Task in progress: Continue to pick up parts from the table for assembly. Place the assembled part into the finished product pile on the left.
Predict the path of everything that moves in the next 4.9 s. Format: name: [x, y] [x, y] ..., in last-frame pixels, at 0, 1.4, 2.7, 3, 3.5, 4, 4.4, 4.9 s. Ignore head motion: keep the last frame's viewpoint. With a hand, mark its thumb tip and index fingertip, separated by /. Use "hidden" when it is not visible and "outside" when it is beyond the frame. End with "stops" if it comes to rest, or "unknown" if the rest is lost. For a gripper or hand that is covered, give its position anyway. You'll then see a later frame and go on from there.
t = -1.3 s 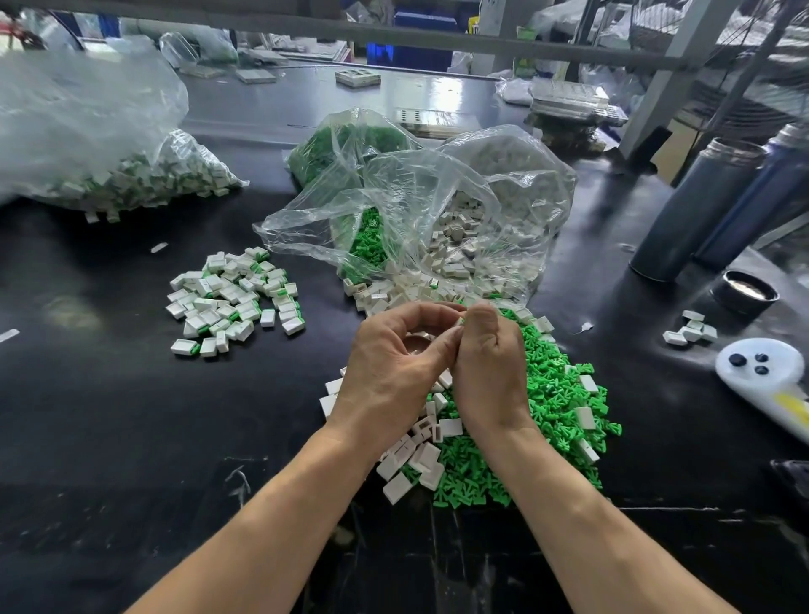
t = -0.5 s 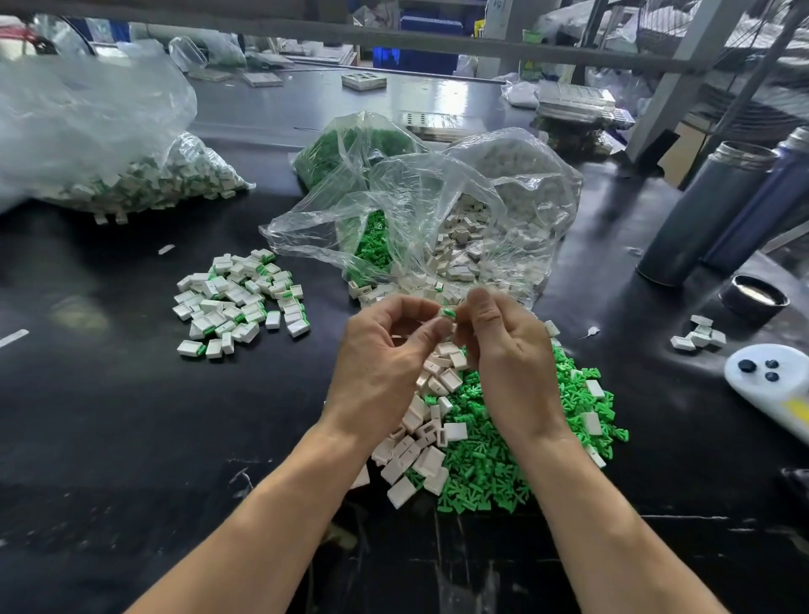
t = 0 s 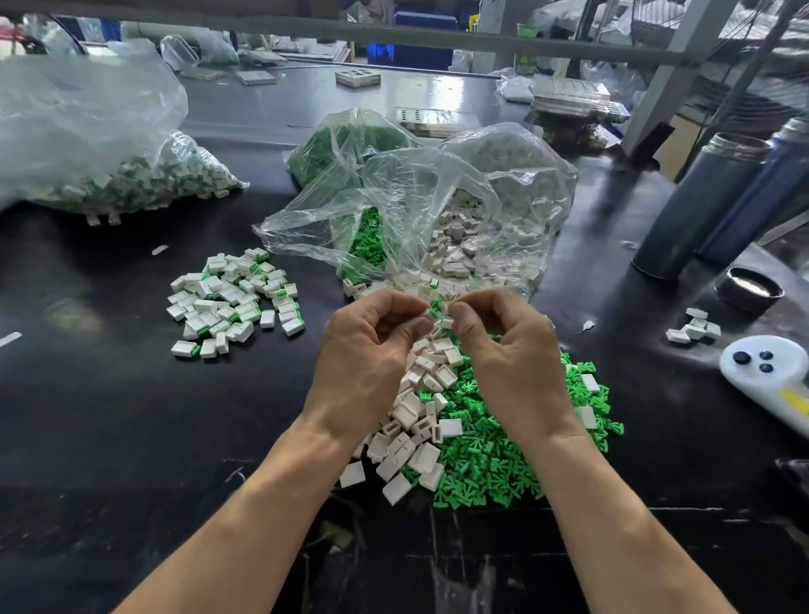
white plastic housing with green insert: [426, 313] [319, 321] [284, 313] stops
white plastic housing: hidden hidden hidden [412, 333] [412, 316] [420, 322] [433, 326] [427, 332]
green plastic insert: hidden hidden hidden hidden hidden [478, 315] [448, 323] [436, 326]
left hand: [427, 324]/[428, 311] [321, 316]/[316, 316] [419, 350]/[415, 353] [412, 327]/[411, 325] [407, 314]/[400, 309] [428, 337]/[423, 314] [443, 342]/[434, 318] [446, 349]/[434, 325]
right hand: [452, 308]/[450, 311] [504, 322]/[502, 327] [470, 349]/[478, 353] [475, 345]/[480, 351] [471, 346]/[481, 353] [480, 313]/[480, 316] [454, 319]/[454, 308] [442, 324]/[442, 316]

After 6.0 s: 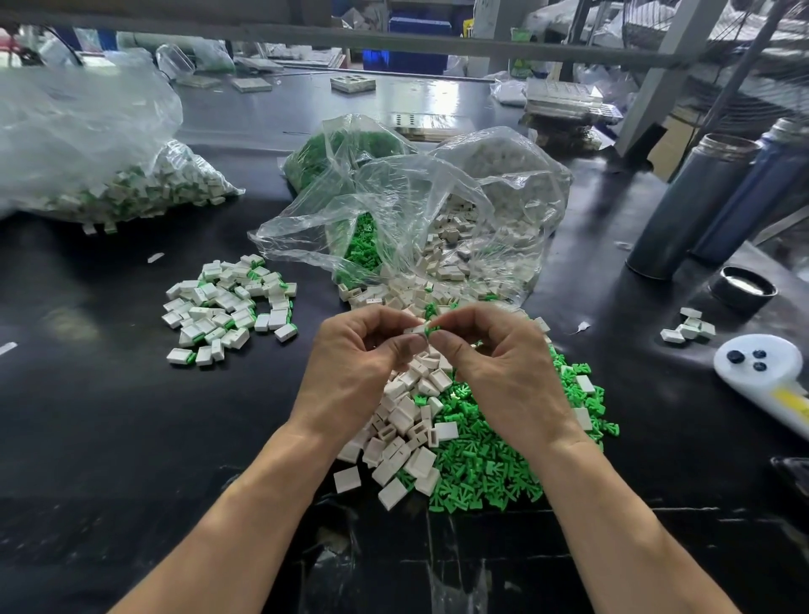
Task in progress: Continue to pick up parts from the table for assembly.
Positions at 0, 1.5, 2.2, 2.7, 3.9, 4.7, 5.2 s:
white plastic housing: [415, 330] [427, 326] [448, 327] [461, 327] [462, 327] [443, 316] [437, 326]
green plastic insert: [427, 330] [440, 321] [460, 326] [466, 324] hidden [452, 313] [447, 318]
left hand: [423, 339]/[421, 332] [441, 338]/[437, 312] [451, 332]/[451, 324] [468, 332]/[466, 326] [467, 336]/[466, 327] [451, 324]/[442, 313] [453, 336]/[440, 314]
right hand: [432, 338]/[431, 331] [451, 312]/[438, 315] [468, 284]/[414, 337] [474, 292]/[417, 316] [476, 298]/[430, 348] [482, 286]/[452, 330] [447, 312]/[442, 320]

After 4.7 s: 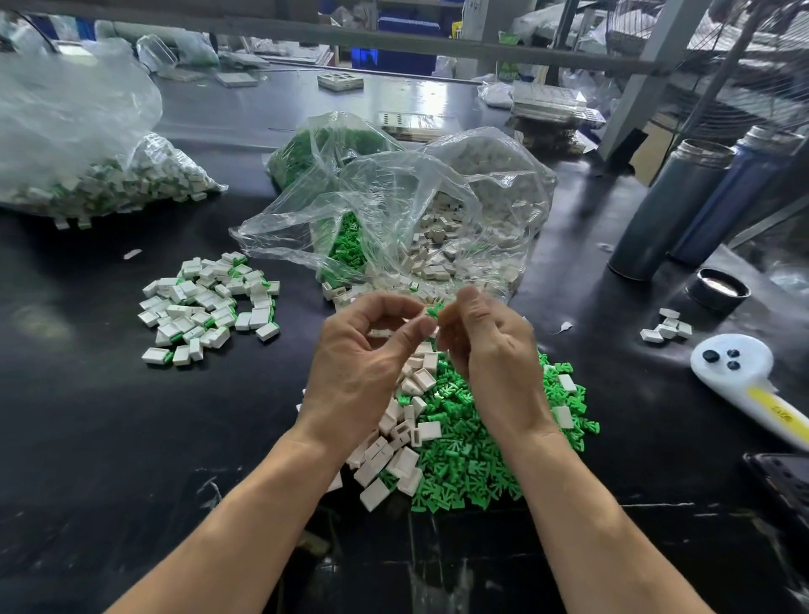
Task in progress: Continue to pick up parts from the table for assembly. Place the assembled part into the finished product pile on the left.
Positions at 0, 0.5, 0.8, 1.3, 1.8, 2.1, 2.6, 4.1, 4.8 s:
white plastic housing: [425, 314] [419, 324] [383, 337] [279, 320] [250, 321] stops
green plastic insert: [434, 311] [429, 317] [394, 317] [333, 318] [269, 318] stops
white plastic housing: hidden hidden hidden hidden hidden hidden [399, 340] [414, 328] [415, 335]
green plastic insert: hidden hidden hidden hidden hidden hidden [457, 314] [427, 323] [430, 330]
left hand: [434, 323]/[426, 312] [437, 335]/[424, 312] [411, 339]/[405, 325] [283, 319]/[281, 315] [417, 357]/[396, 349] [434, 369]/[406, 348] [413, 342]/[402, 342] [420, 339]/[425, 316] [415, 344]/[424, 321]
right hand: [466, 285]/[436, 329] [431, 311]/[426, 319] [447, 314]/[448, 327] [496, 332]/[492, 330] [460, 324]/[470, 332] [457, 325]/[464, 330] [465, 312]/[455, 302] [433, 328]/[429, 318] [432, 334]/[431, 344]

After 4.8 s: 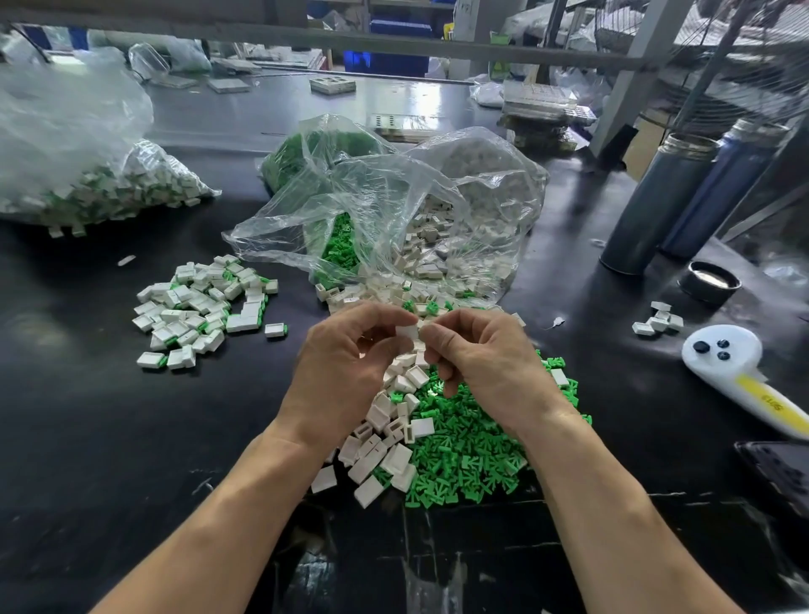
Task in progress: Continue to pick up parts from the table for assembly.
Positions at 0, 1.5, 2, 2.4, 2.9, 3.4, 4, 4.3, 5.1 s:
white plastic housing: [406, 333] [418, 333] [423, 332] [428, 335] [428, 327] [428, 327] [432, 330] [431, 330] [406, 320]
green plastic insert: [421, 328] [429, 328] [436, 332] [437, 333] [437, 326] [435, 326] [436, 326] [429, 324] [412, 319]
left hand: [406, 342]/[415, 319] [419, 344]/[422, 321] [422, 340]/[425, 332] [433, 343]/[434, 338] [436, 336]/[435, 332] [436, 335]/[435, 330] [437, 338]/[438, 333] [438, 338]/[438, 335] [411, 326]/[409, 315]
right hand: [423, 332]/[422, 342] [430, 329]/[428, 339] [448, 284]/[412, 351] [444, 294]/[392, 317] [447, 284]/[390, 311] [443, 288]/[392, 306] [454, 293]/[403, 335] [455, 293]/[399, 336] [422, 319]/[417, 313]

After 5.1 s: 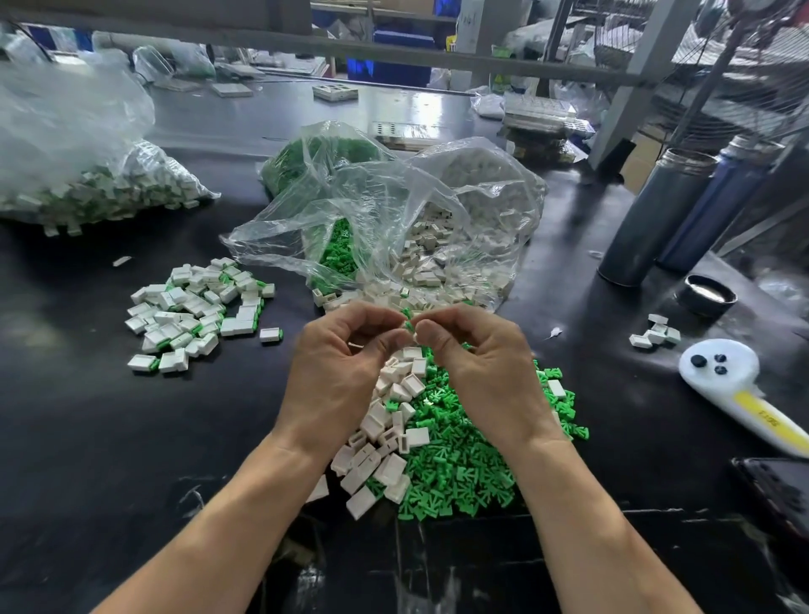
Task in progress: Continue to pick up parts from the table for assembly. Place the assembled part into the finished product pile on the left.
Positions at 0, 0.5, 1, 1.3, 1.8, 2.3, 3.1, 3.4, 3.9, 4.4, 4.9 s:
white plastic housing: [403, 328] [405, 334] [401, 333] [404, 337] [400, 336] [350, 338] hidden hidden [264, 335] stops
green plastic insert: [410, 327] [412, 332] [411, 332] [413, 337] [411, 337] hidden hidden hidden hidden [276, 338] [276, 338]
white plastic housing: hidden hidden hidden hidden hidden hidden hidden hidden [354, 351] [399, 335] [400, 338]
green plastic insert: hidden hidden hidden hidden hidden hidden hidden [444, 327] [436, 332] [421, 325] [415, 332]
left hand: [408, 334]/[406, 323] [408, 341]/[412, 327] [400, 334]/[407, 320] [398, 338]/[409, 321] [399, 347]/[410, 328] [358, 345]/[354, 325] [301, 328]/[299, 319] [321, 333]/[323, 338] [365, 355]/[361, 345] [407, 344]/[408, 321] [411, 351]/[409, 326]
right hand: [419, 327]/[414, 321] [419, 334]/[417, 331] [405, 346]/[413, 322] [404, 354]/[418, 335] [421, 339]/[428, 334] [432, 371]/[439, 368] [447, 338]/[451, 344] [450, 331]/[442, 330] [438, 333]/[432, 321] [424, 331]/[424, 318] [416, 340]/[418, 332]

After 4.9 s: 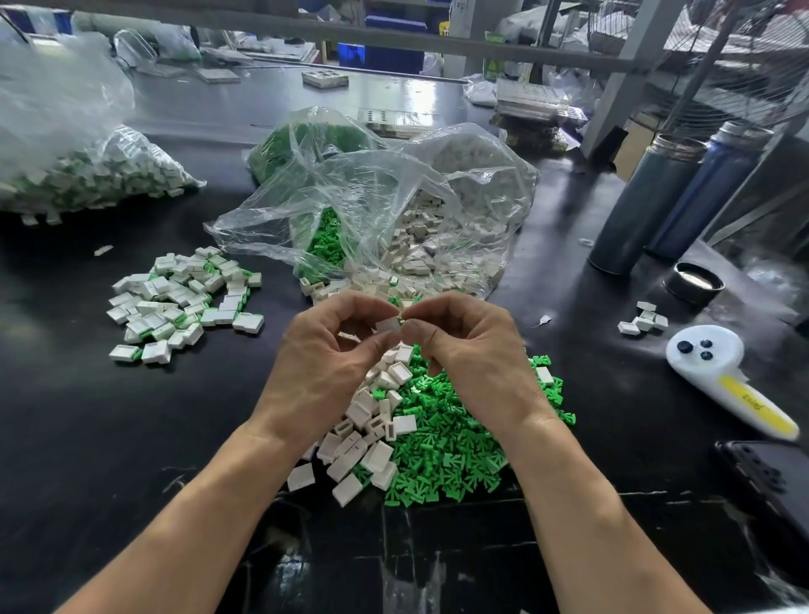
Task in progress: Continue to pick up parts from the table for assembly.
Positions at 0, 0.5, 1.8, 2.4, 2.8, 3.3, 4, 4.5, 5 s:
white plastic housing: [387, 325] [395, 322] [390, 318] [421, 327] [422, 327] [429, 336] [428, 333] [428, 330] [425, 326]
green plastic insert: [402, 319] [405, 315] [406, 318] [433, 326] [430, 325] [439, 336] hidden hidden hidden
left hand: [398, 339]/[395, 313] [392, 329]/[395, 307] [394, 326]/[396, 315] [428, 336]/[426, 324] [424, 338]/[426, 326] [430, 344]/[434, 333] [431, 342]/[431, 332] [435, 336]/[435, 330] [428, 332]/[430, 325]
right hand: [402, 327]/[404, 319] [406, 324]/[404, 322] [434, 282]/[408, 318] [441, 289]/[385, 307] [445, 284]/[386, 302] [448, 283]/[394, 310] [436, 287]/[391, 299] [439, 288]/[386, 306] [442, 286]/[387, 317]

